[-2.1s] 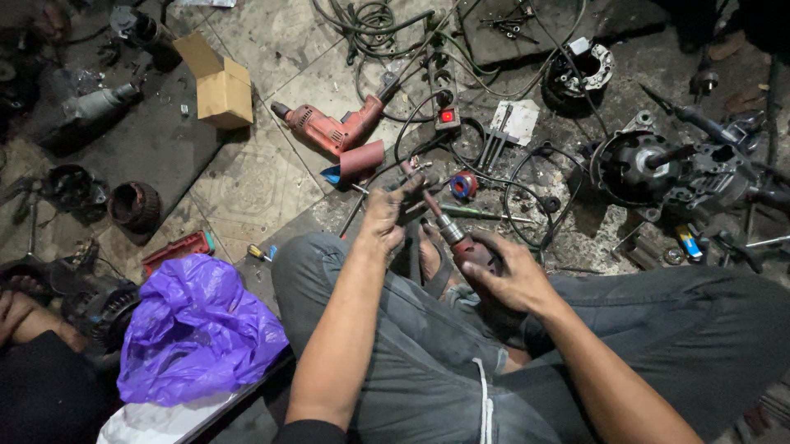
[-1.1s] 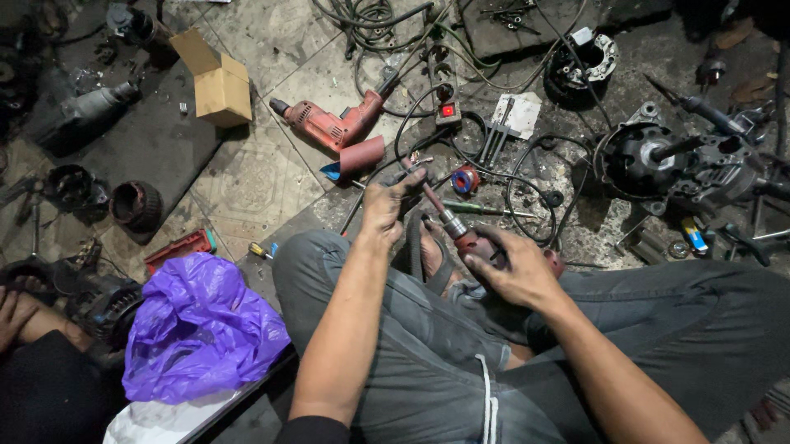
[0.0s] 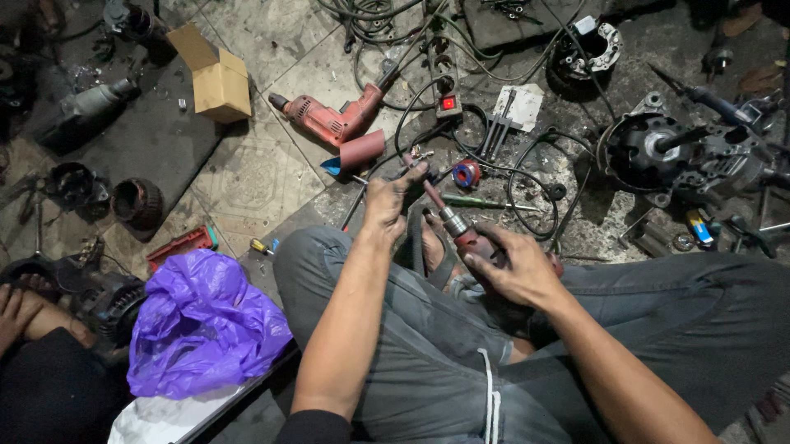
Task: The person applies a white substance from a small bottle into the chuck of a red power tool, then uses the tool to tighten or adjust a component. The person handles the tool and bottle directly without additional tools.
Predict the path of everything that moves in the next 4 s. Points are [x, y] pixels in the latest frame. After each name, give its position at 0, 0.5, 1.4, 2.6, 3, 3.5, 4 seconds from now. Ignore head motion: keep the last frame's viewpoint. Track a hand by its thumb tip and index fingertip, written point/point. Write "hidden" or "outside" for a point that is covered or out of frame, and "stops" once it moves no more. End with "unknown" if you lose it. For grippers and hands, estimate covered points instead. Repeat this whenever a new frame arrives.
left hand: [423, 168]/[417, 161] [424, 170]/[420, 167] [427, 168]/[422, 167] [441, 169]/[436, 166] stops

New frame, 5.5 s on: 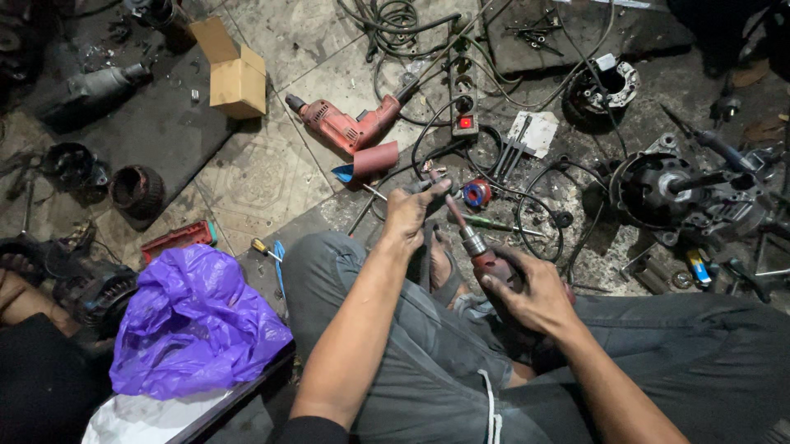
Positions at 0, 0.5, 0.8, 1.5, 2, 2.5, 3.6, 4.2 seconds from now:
red rotary grinder with pink sanding bit: [488, 265] [486, 267] [485, 266] [485, 266] [488, 267] [486, 269] [502, 281] [549, 257]
small dark cylindrical part with copper rings: [431, 190] [431, 192] [431, 191] [429, 191] [430, 192] [427, 192] [396, 170] [433, 202]
left hand: [445, 186]/[440, 182] [447, 187]/[442, 185] [447, 186]/[441, 184] [445, 186]/[438, 182] [447, 187]/[442, 184] [445, 186]/[441, 184] [381, 155]/[392, 154] [410, 182]/[436, 170]
right hand: [486, 282]/[495, 248] [482, 283]/[497, 250] [482, 283]/[496, 249] [481, 282]/[493, 248] [487, 283]/[500, 248] [483, 286]/[496, 254] [502, 302]/[509, 259] [553, 269]/[563, 240]

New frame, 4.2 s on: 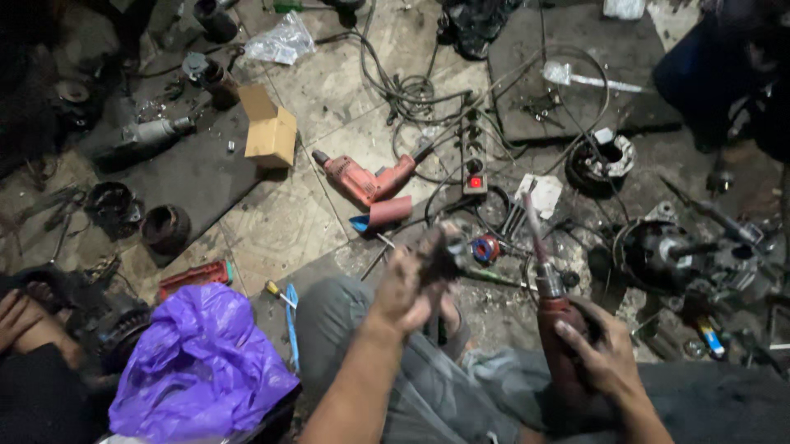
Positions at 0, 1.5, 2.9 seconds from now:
red rotary grinder with pink sanding bit: [555, 316] [572, 320] [546, 329]
small dark cylindrical part with copper rings: [443, 255] [470, 255] [434, 228]
left hand: [422, 236]/[447, 225] [451, 244]/[469, 237] [423, 223]/[428, 219]
right hand: [560, 328]/[569, 299] [578, 331]/[586, 301] [548, 343]/[554, 310]

